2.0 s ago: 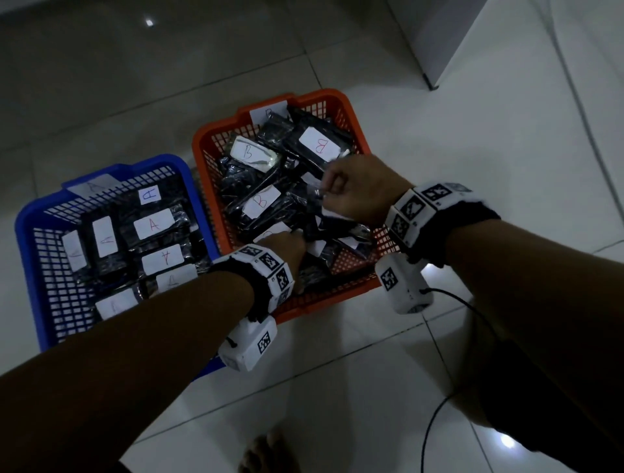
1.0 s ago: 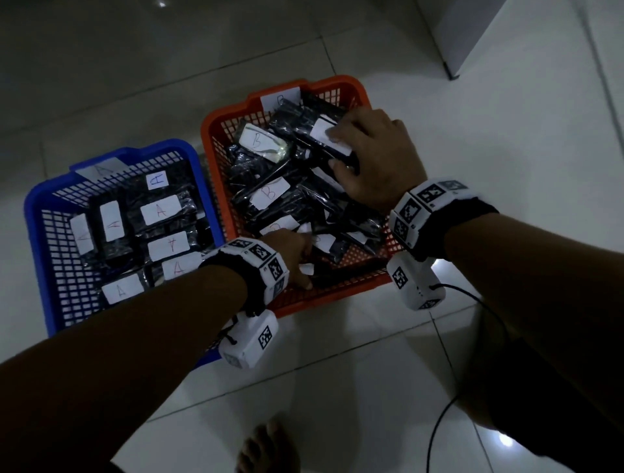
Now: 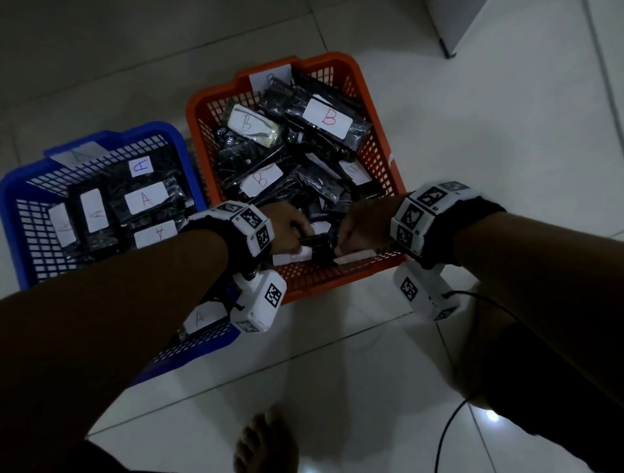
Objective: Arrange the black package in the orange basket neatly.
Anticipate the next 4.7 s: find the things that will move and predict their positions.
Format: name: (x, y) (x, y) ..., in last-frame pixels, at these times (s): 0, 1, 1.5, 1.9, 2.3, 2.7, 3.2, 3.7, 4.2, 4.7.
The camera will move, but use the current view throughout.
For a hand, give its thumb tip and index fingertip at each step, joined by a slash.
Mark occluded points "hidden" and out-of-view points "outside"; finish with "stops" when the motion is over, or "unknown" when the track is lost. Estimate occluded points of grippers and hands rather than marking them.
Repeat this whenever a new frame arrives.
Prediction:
black package with red B label: (261, 179) (261, 179) (261, 179) (261, 179) (269, 184) (270, 172) (288, 130) (244, 124) stops
left hand: (299, 248)/(311, 238) (233, 191)/(209, 158) (227, 192)/(180, 153) unknown
right hand: (343, 247)/(346, 243) (302, 242)/(290, 236) (294, 249)/(289, 243) (284, 240)/(288, 240) (318, 198)/(314, 169) (321, 171)/(320, 169) (310, 110)/(308, 109) (338, 208)/(317, 173) (330, 213)/(304, 203) (333, 184)/(310, 164)

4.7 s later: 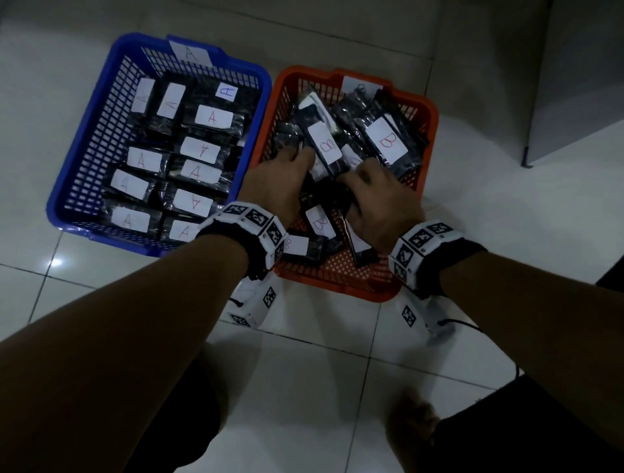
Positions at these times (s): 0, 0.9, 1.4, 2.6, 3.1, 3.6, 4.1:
left hand: (295, 187)/(307, 158) (269, 180)/(263, 142) (252, 189)/(250, 147) (323, 217)/(327, 212) (331, 213)/(335, 202) (333, 214)/(327, 203) (322, 207)/(327, 199)
right hand: (353, 207)/(345, 178) (339, 212)/(343, 210) (334, 228)/(337, 203) (368, 200)/(361, 178) (350, 234)/(344, 227) (353, 234)/(349, 230) (360, 225)/(358, 232)

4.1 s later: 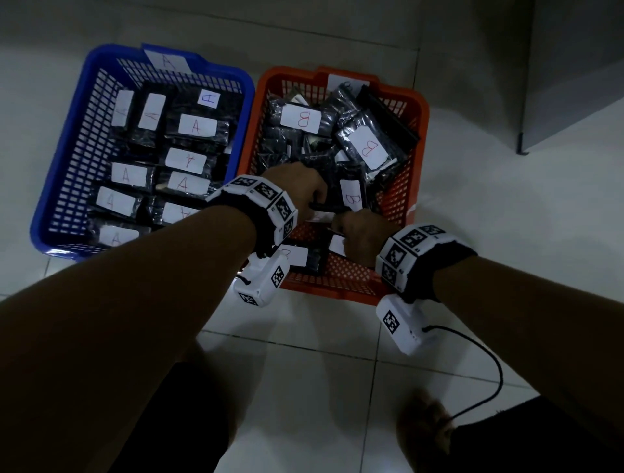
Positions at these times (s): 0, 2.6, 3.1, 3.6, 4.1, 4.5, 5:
large black package with red B label: (369, 147) (369, 147) (369, 147) (369, 147) (369, 147) (381, 138) (370, 145)
left hand: (316, 211)/(320, 203) (344, 221)/(337, 214) (368, 183)/(345, 184) (370, 155)/(364, 133) (348, 217)/(352, 201) (339, 166)/(336, 150) (329, 156)/(328, 134)
right hand: (356, 227)/(355, 234) (399, 185)/(395, 175) (393, 191)/(392, 183) (385, 204)/(381, 201) (392, 220)/(385, 218) (387, 152)/(397, 131) (377, 152)/(384, 133)

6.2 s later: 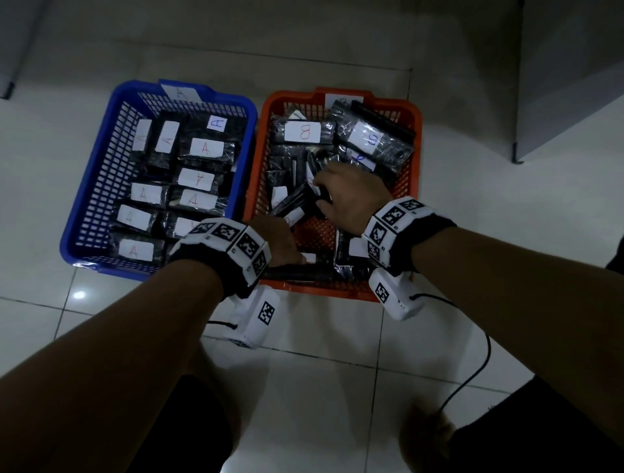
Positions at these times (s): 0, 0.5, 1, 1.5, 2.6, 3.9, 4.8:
small black package with B label: (295, 207) (298, 209) (302, 200) (333, 193) (285, 221) (303, 226) (303, 226)
small black package with B label: hidden hidden hidden hidden hidden (370, 176) (360, 227)
left hand: (309, 255)/(299, 239) (301, 238)/(303, 235) (303, 232)/(308, 236) (294, 199)/(282, 164) (275, 173)/(263, 157) (320, 190)/(324, 182) (346, 188)/(350, 178)
right hand: (318, 200)/(316, 183) (311, 207)/(305, 190) (317, 193)/(310, 188) (351, 175)/(348, 165) (310, 209)/(310, 199) (376, 179)/(372, 164) (374, 219)/(352, 209)

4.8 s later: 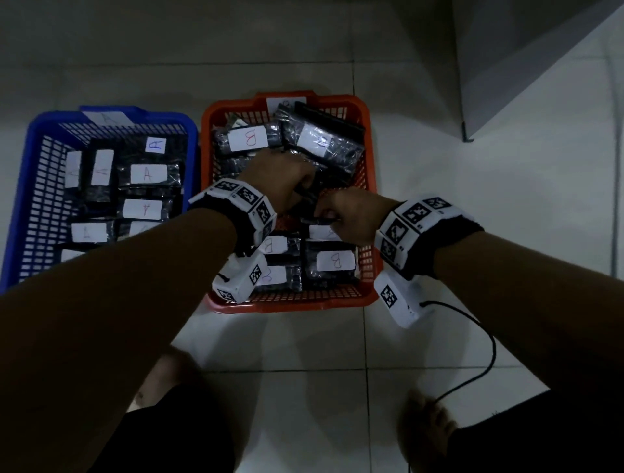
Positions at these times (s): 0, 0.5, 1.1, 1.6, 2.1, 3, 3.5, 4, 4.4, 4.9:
black package with red B label: (248, 138) (248, 138) (248, 138) (258, 154) (262, 171) hidden hidden hidden hidden hidden
shiny black package with blue B label: (316, 139) (316, 139) (316, 139) (302, 137) (315, 143) (303, 245) stops
long black package with blue B label: hidden hidden hidden hidden hidden (295, 148) (295, 147) (315, 159) stops
wide black package with B label: hidden hidden hidden hidden hidden hidden (246, 189) (227, 185) (242, 263) (242, 275)
left hand: (303, 195)/(306, 184) (267, 223)/(268, 211) (254, 177)/(252, 155) (260, 157)/(258, 140) (267, 173)/(255, 163) (252, 191)/(252, 154) (241, 169)/(233, 157) (205, 168)/(201, 162) (229, 244)/(232, 233) (229, 204)/(229, 181)
right hand: (338, 222)/(315, 214) (331, 236)/(329, 227) (312, 194)/(299, 179) (320, 167)/(313, 131) (323, 158)/(321, 129) (308, 182)/(300, 146) (302, 155)/(305, 138) (300, 246)/(307, 247) (270, 188)/(276, 190) (257, 197)/(268, 193)

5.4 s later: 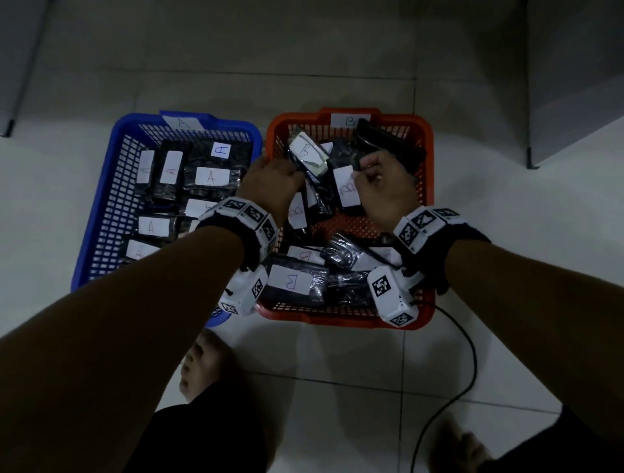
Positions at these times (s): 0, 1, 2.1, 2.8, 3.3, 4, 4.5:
shiny black package with blue B label: (357, 256) (374, 274) hidden hidden hidden hidden hidden
long black package with blue B label: (373, 176) (373, 176) (373, 176) (367, 181) (370, 188) stops
small black package with B label: (346, 185) (307, 264) (306, 256) (306, 256) (306, 256) hidden hidden
small black package with B label: (296, 210) (310, 196) hidden hidden (281, 211) hidden hidden
black package with white label: hidden hidden (342, 214) (346, 214) (339, 226) (338, 220) (360, 239)
left hand: (284, 208)/(298, 180) (295, 256)/(301, 245) (315, 205)/(321, 196) (304, 199)/(312, 191) (293, 209)/(292, 201) (337, 226)/(319, 239) (361, 260)/(340, 238)
right hand: (354, 171)/(358, 167) (350, 257)/(352, 248) (359, 208)/(345, 197) (358, 219)/(348, 198) (351, 236)/(344, 217) (369, 217)/(368, 218) (368, 254)/(371, 239)

